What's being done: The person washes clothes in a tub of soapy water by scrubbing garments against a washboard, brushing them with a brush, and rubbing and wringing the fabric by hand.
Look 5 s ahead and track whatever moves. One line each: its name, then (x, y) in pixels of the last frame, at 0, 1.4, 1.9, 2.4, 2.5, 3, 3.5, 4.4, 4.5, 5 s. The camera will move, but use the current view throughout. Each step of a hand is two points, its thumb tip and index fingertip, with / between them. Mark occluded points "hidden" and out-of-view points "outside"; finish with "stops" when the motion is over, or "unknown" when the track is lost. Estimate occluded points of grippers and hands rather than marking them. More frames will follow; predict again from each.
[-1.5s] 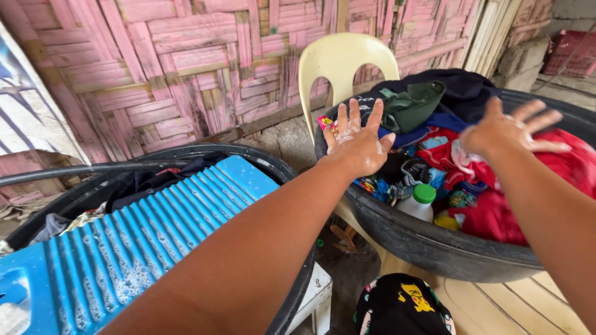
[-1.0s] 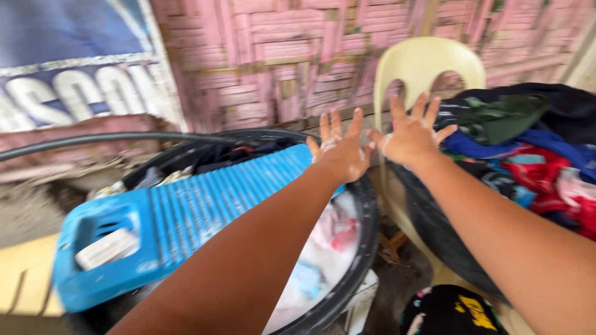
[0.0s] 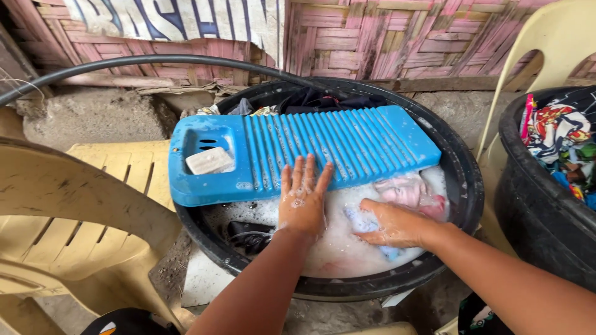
pink shirt with red cherry print: hidden (348, 236) (348, 236) (349, 220) (352, 188) (331, 153) (315, 169) (311, 181) stops
blue scrub brush: (371, 228) (416, 189) (409, 212) (400, 242) stops
small black garment: (250, 236) (338, 173) (344, 184) (340, 197) (339, 200) (334, 212) stops
left hand: (314, 205)/(329, 162) (374, 114)/(375, 111) (323, 221)/(330, 196) (314, 223)/(313, 217) (341, 212)/(350, 191) (312, 115)/(315, 129) (297, 125)/(283, 140) (329, 153)/(333, 160) (331, 158)/(336, 161) (327, 165)/(334, 160)
right hand: (361, 239)/(366, 215) (388, 194)/(417, 163) (364, 217)/(356, 203) (338, 200)/(331, 204) (347, 145)/(339, 147) (385, 79)/(383, 82) (400, 123)/(400, 116) (346, 155)/(343, 146) (345, 155)/(345, 148) (350, 156)/(356, 150)

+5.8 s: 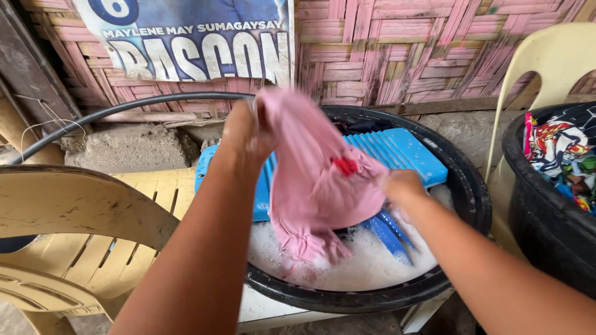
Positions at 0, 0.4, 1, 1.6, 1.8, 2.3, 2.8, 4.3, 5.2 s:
pink shirt with red cherry print: (317, 177) (330, 209) (331, 197) (326, 213) (332, 165) (327, 186) (330, 195) (325, 188) (316, 220)
left hand: (262, 104)/(273, 93) (320, 184)/(321, 184) (256, 169)/(253, 175) (319, 169)/(313, 180) (284, 107)/(300, 112) (281, 171)/(266, 167) (325, 160)/(327, 159) (318, 180)/(311, 165) (282, 198)/(290, 208)
right hand: (373, 180)/(378, 186) (370, 152)/(360, 154) (409, 177)/(404, 175) (353, 196)/(360, 187) (397, 138)/(406, 132) (386, 180)/(382, 173) (358, 189)/(368, 169) (369, 197)/(376, 180) (336, 232)/(343, 215)

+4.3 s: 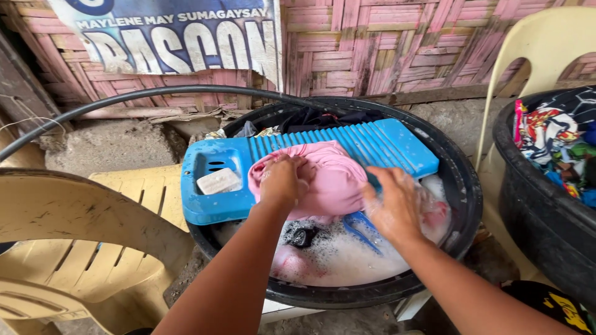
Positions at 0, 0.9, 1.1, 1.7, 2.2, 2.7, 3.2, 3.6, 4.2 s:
pink shirt with red cherry print: (319, 180) (310, 213) (323, 208) (309, 213) (348, 222) (310, 190) (323, 214) (321, 194) (311, 222)
left hand: (312, 172)/(304, 157) (274, 191)/(284, 202) (271, 192)/(286, 195) (288, 204)/(301, 206) (329, 199)/(338, 173) (240, 129)/(257, 129) (308, 186)/(312, 179) (304, 145)/(301, 149) (278, 184)/(275, 176)
right hand: (363, 188)/(371, 170) (331, 225)/(337, 208) (373, 185)/(377, 187) (324, 241)/(325, 230) (377, 189)/(380, 187) (361, 189)/(369, 180) (338, 186)/(339, 180) (366, 140)/(367, 136) (300, 192)/(313, 186)

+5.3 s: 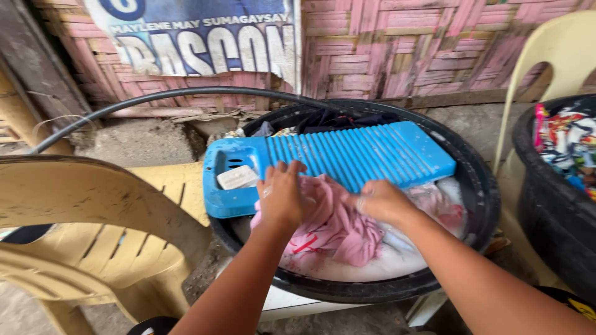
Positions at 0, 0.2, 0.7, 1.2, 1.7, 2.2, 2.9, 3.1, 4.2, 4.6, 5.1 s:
pink shirt with red cherry print: (326, 223) (329, 226) (317, 202) (326, 161) (319, 190) (322, 182) (322, 182) (322, 182) (323, 179) (330, 184) (387, 185)
blue scrub brush: (388, 241) (388, 241) (388, 241) (388, 241) (388, 241) (374, 224) (376, 225) (365, 214) (352, 153) (379, 128) (443, 148)
white soap bar: (237, 178) (237, 178) (237, 178) (237, 178) (237, 178) (243, 173) (354, 209) hidden hidden (247, 171) (247, 171)
left hand: (313, 191)/(303, 174) (326, 192)/(310, 180) (306, 145)/(315, 153) (298, 124)/(297, 128) (288, 150)/(269, 130) (257, 181)/(238, 170) (356, 232)/(341, 211) (331, 258)/(326, 240) (287, 150)/(286, 136) (289, 157)/(273, 147) (363, 160)/(365, 169)
right hand: (345, 201)/(362, 209) (355, 227)/(358, 229) (361, 210)/(359, 205) (422, 63)/(409, 57) (381, 148)/(382, 128) (372, 246)/(361, 223) (374, 251)/(370, 226) (376, 243)/(370, 235) (344, 160)/(368, 149) (371, 145)/(378, 132) (429, 171)/(448, 159)

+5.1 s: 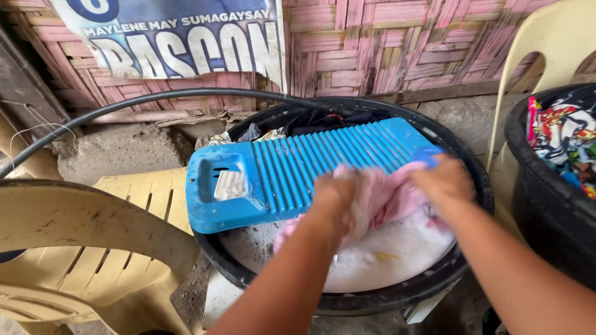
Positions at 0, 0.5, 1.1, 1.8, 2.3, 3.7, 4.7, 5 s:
pink shirt with red cherry print: (371, 200) (321, 212) (319, 188) (305, 188) (310, 200) (304, 190) (308, 193) (325, 190)
blue scrub brush: (429, 157) (366, 114) (271, 152) (329, 141) (346, 168) (350, 148) (413, 171) (413, 188)
left hand: (345, 167)/(348, 176) (271, 152)/(259, 149) (261, 171)/(259, 164) (264, 171)/(259, 165) (257, 177)/(254, 168) (267, 173)/(260, 179) (353, 173)/(340, 169) (323, 140)/(322, 135)
right hand: (415, 176)/(433, 163) (355, 132)/(373, 109) (272, 157)/(295, 141) (322, 145)/(343, 132) (340, 168)/(349, 161) (335, 152)/(364, 144) (401, 171)/(430, 178) (405, 183)/(437, 188)

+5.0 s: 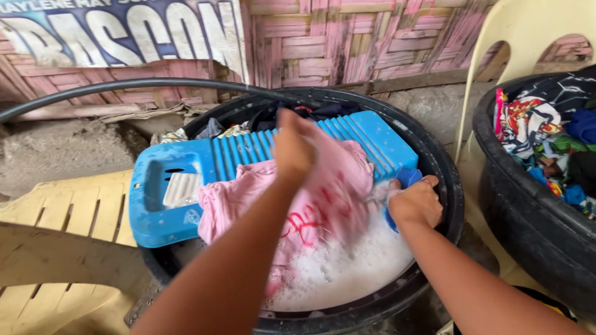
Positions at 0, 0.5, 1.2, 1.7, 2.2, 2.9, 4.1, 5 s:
pink shirt with red cherry print: (303, 200) (294, 210) (284, 212) (306, 230) (271, 171) (282, 195) (292, 192) (280, 200)
blue scrub brush: (402, 191) (226, 165) (348, 173) (378, 224) (404, 191) (252, 126) (336, 146) (372, 181)
left hand: (301, 135)/(299, 129) (213, 178)/(204, 167) (224, 180)/(218, 176) (318, 208)/(319, 206) (180, 35)/(197, 37) (211, 166)/(202, 170) (217, 171)/(213, 174) (230, 246)/(214, 229)
right hand: (392, 182)/(426, 186) (218, 172)/(249, 151) (324, 160)/(359, 148) (357, 263)/(364, 212) (376, 176)/(398, 183) (244, 142)/(267, 125) (306, 145)/(333, 129) (352, 206)/(369, 192)

